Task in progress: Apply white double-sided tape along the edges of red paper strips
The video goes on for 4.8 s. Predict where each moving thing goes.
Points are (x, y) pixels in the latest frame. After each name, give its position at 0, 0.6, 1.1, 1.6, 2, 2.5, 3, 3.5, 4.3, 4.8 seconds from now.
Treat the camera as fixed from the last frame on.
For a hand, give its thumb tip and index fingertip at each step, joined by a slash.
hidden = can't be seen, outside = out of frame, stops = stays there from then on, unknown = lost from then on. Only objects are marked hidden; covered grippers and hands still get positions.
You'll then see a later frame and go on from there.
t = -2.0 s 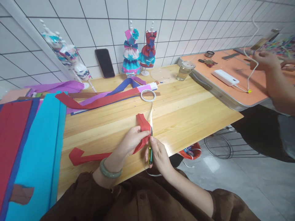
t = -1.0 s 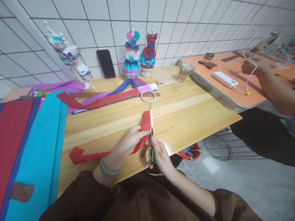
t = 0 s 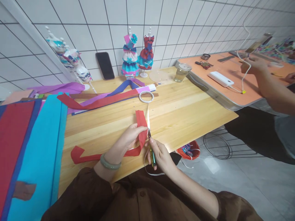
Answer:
yellow and green thread snips: (152, 152) (152, 154) (150, 155) (158, 171) (161, 151) (157, 158) (163, 154) (153, 153) (153, 145) (152, 144)
right hand: (151, 138)/(145, 146) (151, 139)/(144, 145) (149, 142)/(143, 147) (153, 158)/(149, 166) (163, 139)/(156, 144) (156, 148)/(152, 155) (162, 141)/(155, 146) (153, 139)/(145, 145) (153, 132)/(145, 140) (153, 131)/(146, 140)

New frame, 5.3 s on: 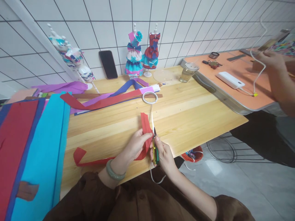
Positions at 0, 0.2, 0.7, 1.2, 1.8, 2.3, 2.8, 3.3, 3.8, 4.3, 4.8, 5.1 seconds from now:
red paper strip: (146, 148) (145, 149) (145, 151) (145, 151) (145, 151) (146, 150) (145, 151) (145, 152) (145, 152) (146, 153) (144, 157) (144, 157)
yellow and green thread snips: (155, 151) (155, 152) (154, 154) (154, 154) (155, 155) (156, 155) (157, 155) (159, 155) (159, 153) (162, 158) (159, 150) (159, 149)
left hand: (154, 134)/(153, 134) (154, 135)/(154, 135) (155, 136)/(156, 136) (155, 137)/(158, 139) (155, 136)/(158, 137) (154, 136)/(154, 138) (153, 135)/(152, 138) (154, 136)/(153, 139) (153, 136)/(152, 138) (154, 135)/(155, 137) (153, 137)/(152, 143) (153, 138)/(152, 142)
right hand: (158, 137)/(149, 146) (159, 137)/(149, 147) (156, 139)/(149, 148) (156, 140)/(149, 148) (155, 140)/(150, 150) (156, 139)/(151, 150) (159, 139)/(151, 149) (159, 140)/(150, 150) (159, 137)/(149, 149) (161, 140)/(153, 154) (158, 135)/(150, 146) (158, 135)/(150, 145)

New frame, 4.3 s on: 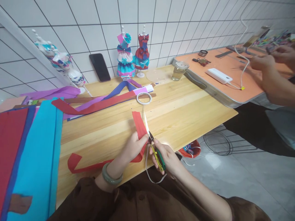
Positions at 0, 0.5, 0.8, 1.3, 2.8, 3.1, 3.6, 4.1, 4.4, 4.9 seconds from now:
red paper strip: (142, 152) (140, 157) (140, 157) (140, 158) (138, 158) (138, 158) (138, 158) (138, 158) (138, 158) (140, 151)
yellow and green thread snips: (158, 156) (155, 149) (154, 147) (154, 147) (155, 146) (156, 146) (157, 145) stops
left hand: (149, 134)/(150, 136) (148, 136)/(148, 142) (148, 137)/(148, 142) (148, 137)/(147, 141) (148, 139)/(148, 143) (148, 137)/(148, 142) (149, 138)/(150, 142) (148, 137)/(149, 142) (148, 137)/(149, 141) (149, 135)/(152, 138)
right hand: (155, 138)/(148, 152) (152, 134)/(146, 145) (152, 133)/(145, 145) (153, 133)/(147, 150) (154, 131)/(146, 142) (156, 130)/(146, 142) (158, 129)/(148, 141) stops

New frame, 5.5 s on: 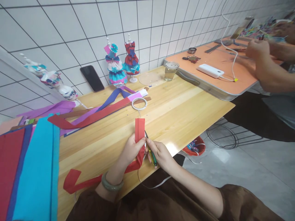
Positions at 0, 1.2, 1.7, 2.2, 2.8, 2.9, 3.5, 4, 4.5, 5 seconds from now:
white double-sided tape strip: (146, 141) (145, 136) (145, 134) stops
left hand: (147, 138)/(146, 139) (147, 139)/(146, 143) (146, 139)/(145, 142) (146, 138)/(144, 143) (145, 139)/(144, 142) (145, 139)/(145, 142) (145, 139)/(144, 144) stops
right hand: (148, 139)/(145, 151) (150, 138)/(143, 150) (150, 137)/(143, 149) (148, 139)/(142, 150) (148, 138)/(142, 150) (148, 138)/(142, 150) (148, 137)/(140, 149) stops

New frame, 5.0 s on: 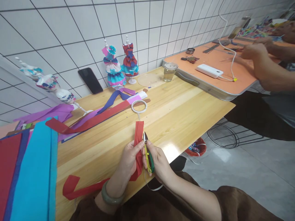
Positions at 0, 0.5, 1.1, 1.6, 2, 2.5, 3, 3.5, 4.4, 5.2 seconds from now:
yellow and green thread snips: (148, 157) (149, 156) (149, 157) (149, 156) (149, 156) (157, 152) (165, 145) (166, 138) (168, 137) (168, 126)
left hand: (146, 143)/(143, 150) (145, 142)/(143, 150) (145, 142)/(144, 150) (145, 142)/(144, 148) (143, 142)/(144, 147) (140, 140)/(143, 134) (139, 142)/(142, 134) (139, 141)/(143, 134) (136, 139)/(136, 142) (139, 139)/(144, 138)
right hand: (148, 141)/(140, 152) (148, 140)/(140, 152) (148, 140)/(139, 151) (149, 139)/(139, 150) (150, 139)/(140, 150) (156, 139)/(146, 152) (162, 137)/(154, 148) (163, 136)/(166, 143) (162, 135)/(168, 143) (164, 121)/(166, 121)

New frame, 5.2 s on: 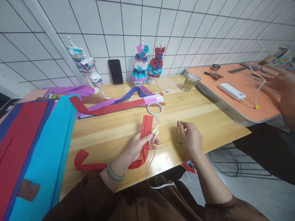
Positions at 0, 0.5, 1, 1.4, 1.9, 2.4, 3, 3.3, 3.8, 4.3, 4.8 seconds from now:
red paper strip: (144, 154) (145, 155) (142, 153) (144, 151) (143, 150) (141, 149) (141, 151) (146, 153) (148, 156) stops
white double-sided tape strip: (155, 131) (157, 134) (158, 132) (158, 132) (160, 130) (160, 128) (162, 128) (157, 132) stops
left hand: (153, 135)/(156, 135) (154, 136)/(158, 137) (148, 130)/(154, 141) (141, 127)/(154, 137) (144, 127)/(157, 132) (144, 126)/(155, 135) (142, 123)/(155, 137) (151, 124)/(158, 128) (160, 132)/(160, 132) (157, 132)/(157, 131) (149, 129)/(152, 124)
right hand: (178, 125)/(178, 126) (161, 128)/(160, 133) (161, 128)/(160, 132) (163, 127)/(163, 133) (164, 125)/(162, 131) (165, 123)/(165, 125) (165, 124)/(166, 125) (160, 128)/(160, 132) (156, 133)/(156, 133) (157, 136)/(156, 137) (158, 135)/(156, 135)

